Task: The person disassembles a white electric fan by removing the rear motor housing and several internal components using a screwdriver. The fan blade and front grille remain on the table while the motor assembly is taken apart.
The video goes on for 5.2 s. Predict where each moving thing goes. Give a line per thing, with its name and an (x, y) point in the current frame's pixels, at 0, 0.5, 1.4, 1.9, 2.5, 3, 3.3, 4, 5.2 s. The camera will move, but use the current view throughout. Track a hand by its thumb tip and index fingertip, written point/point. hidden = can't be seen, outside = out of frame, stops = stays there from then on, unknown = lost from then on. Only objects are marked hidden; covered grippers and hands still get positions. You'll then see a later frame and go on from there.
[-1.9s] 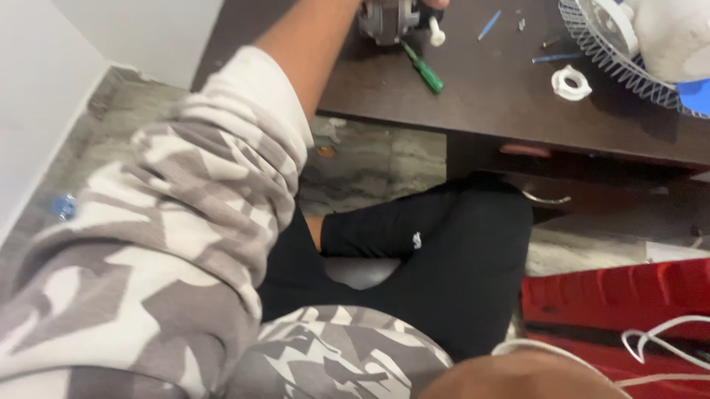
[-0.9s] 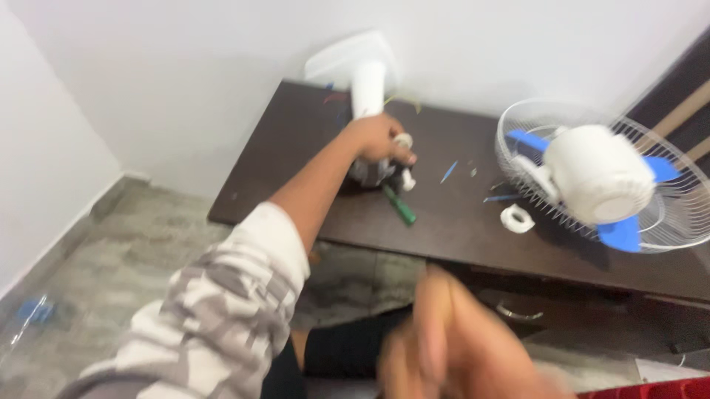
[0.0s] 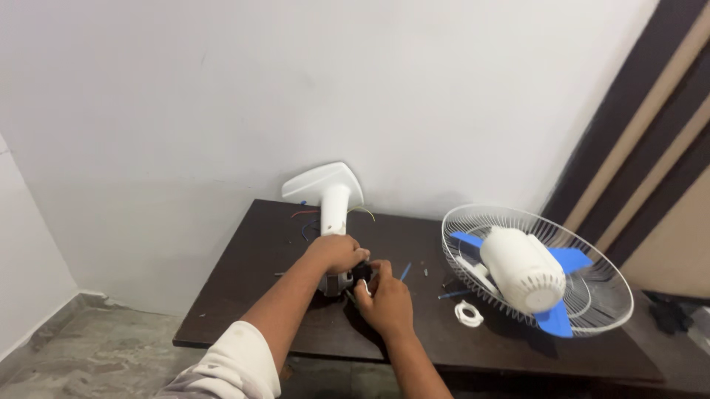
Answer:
left hand: (366, 252)/(356, 257) (363, 250)/(356, 252) (348, 261)/(316, 233) (349, 261)/(326, 243) outside outside outside outside outside

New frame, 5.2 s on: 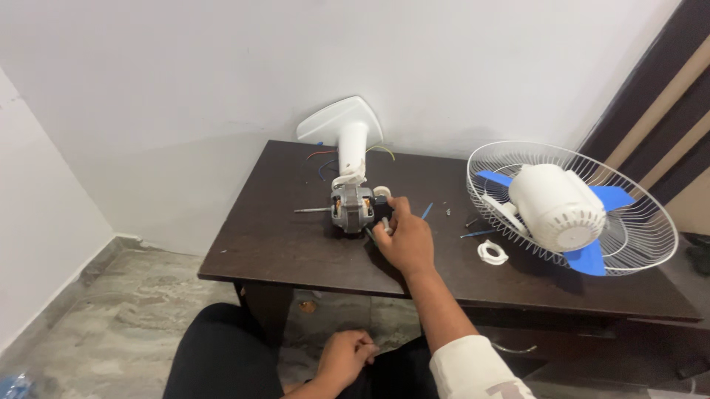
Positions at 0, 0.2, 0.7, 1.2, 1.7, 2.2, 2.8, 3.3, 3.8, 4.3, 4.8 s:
left hand: (375, 344)/(372, 347) (368, 333)/(363, 347) (396, 350)/(397, 328) (359, 193)/(339, 166) (368, 225)/(345, 185) (369, 225)/(346, 186) (368, 219)/(338, 181) (367, 216)/(339, 183) (368, 220)/(342, 185) stops

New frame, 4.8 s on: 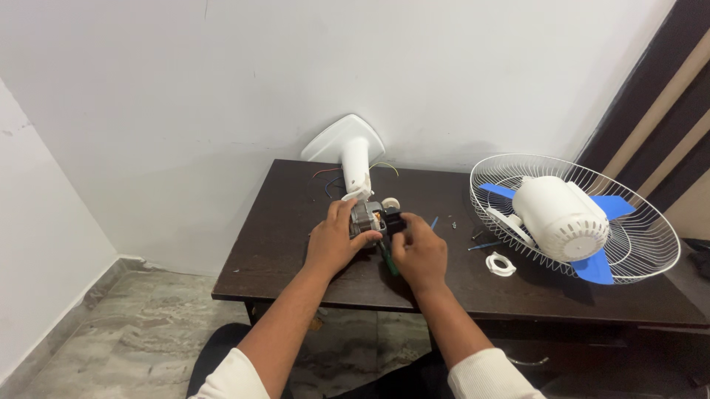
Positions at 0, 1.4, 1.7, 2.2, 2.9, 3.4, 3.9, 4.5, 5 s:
white oscillation knob shaft with black gear: (399, 234) (431, 218) (426, 235) (446, 206) (442, 220) (468, 205) (450, 217) (496, 240) (494, 240)
right hand: (399, 231)/(403, 215) (457, 210)/(446, 221) (456, 213)/(453, 220) (457, 214)/(466, 202) (467, 214)/(465, 216) (444, 219)/(443, 211) (425, 222)/(426, 216) (469, 229)/(465, 225) (471, 235)/(465, 230)

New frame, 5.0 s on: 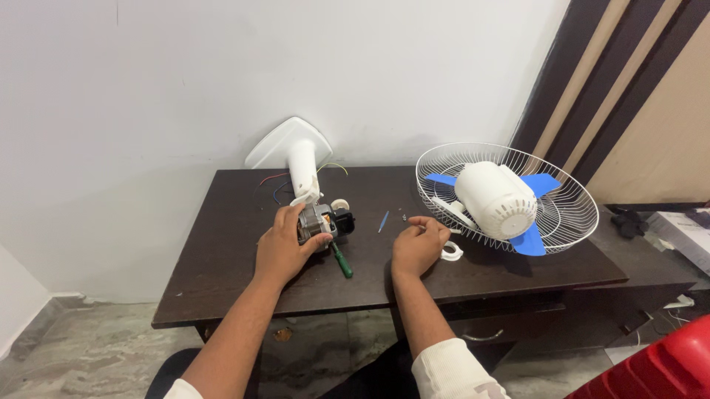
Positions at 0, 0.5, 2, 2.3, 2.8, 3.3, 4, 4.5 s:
white fan stand with exposed motor: (304, 177) (305, 177) (302, 178) (304, 176) (312, 158) (327, 167) (335, 186) (327, 186)
left hand: (330, 237)/(299, 206) (330, 236)/(300, 205) (314, 216)/(302, 210) (310, 177)/(297, 187) (324, 177)/(302, 180) (335, 190)/(319, 186) (331, 221)/(296, 202) (303, 226)/(273, 200)
right hand: (418, 227)/(412, 223) (423, 229)/(418, 222) (325, 246)/(336, 208) (326, 245)/(339, 214) (325, 248)/(342, 217) (310, 272)/(329, 233) (347, 223)/(341, 228) (341, 241)/(333, 246)

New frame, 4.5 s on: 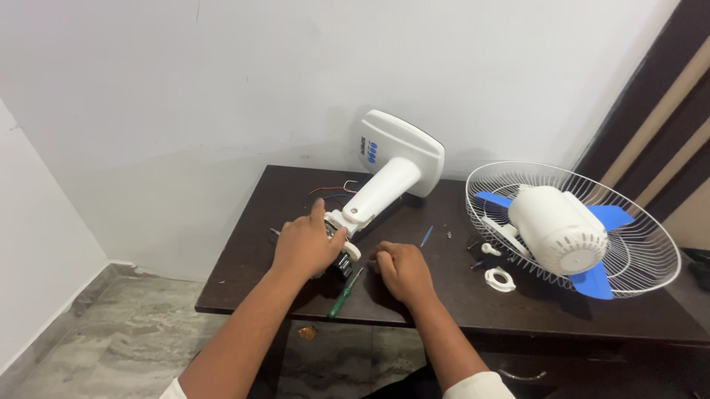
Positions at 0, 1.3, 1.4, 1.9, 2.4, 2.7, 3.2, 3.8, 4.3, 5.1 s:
white fan stand with exposed motor: (373, 193) (362, 186) (362, 185) (366, 193) (361, 191) (360, 190) (368, 188) (366, 191) (357, 188) (354, 198)
green-handled screwdriver: (344, 295) (340, 295) (339, 291) (347, 262) (343, 251) (356, 229) (332, 234) (354, 229) (355, 227) (346, 231)
left hand: (344, 232)/(316, 201) (320, 243)/(304, 203) (317, 241)/(306, 209) (308, 244)/(303, 221) (310, 243)/(301, 207) (319, 246)/(278, 190) (318, 244)/(286, 195) (310, 243)/(283, 197) (293, 232)/(267, 195) (279, 233)/(256, 192)
right hand: (383, 252)/(373, 256) (342, 294)/(336, 275) (343, 292)/(335, 281) (351, 280)/(345, 260) (360, 255)/(353, 240) (363, 232)/(362, 226) (337, 234)/(339, 227) (362, 230)/(357, 226) (363, 229)/(358, 225) (355, 230)/(349, 230)

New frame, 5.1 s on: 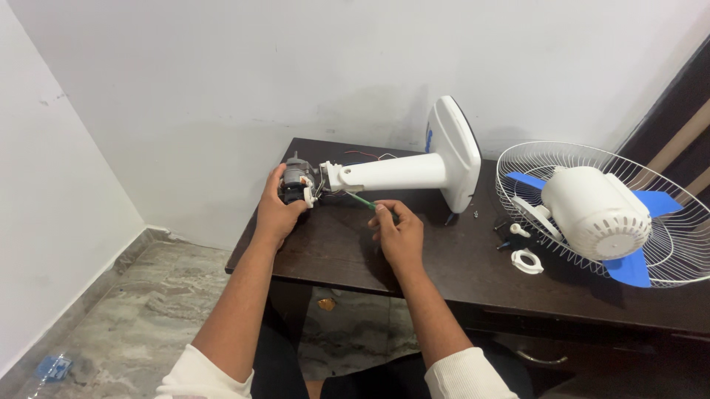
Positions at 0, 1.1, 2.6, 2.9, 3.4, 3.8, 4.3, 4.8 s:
white fan stand with exposed motor: (380, 175) (396, 199) (397, 203) stops
green-handled screwdriver: (372, 205) (341, 214) stops
left hand: (305, 205)/(285, 164) (302, 216)/(294, 164) (308, 201)/(292, 167) (308, 192)/(292, 168) (311, 190)/(296, 171) stops
right hand: (380, 206)/(374, 206) (351, 220)/(352, 208) (346, 222)/(348, 210) (348, 221)/(349, 211) (350, 215)/(347, 220) (350, 219)/(348, 212) (350, 223)/(348, 210) (344, 222)/(347, 213)

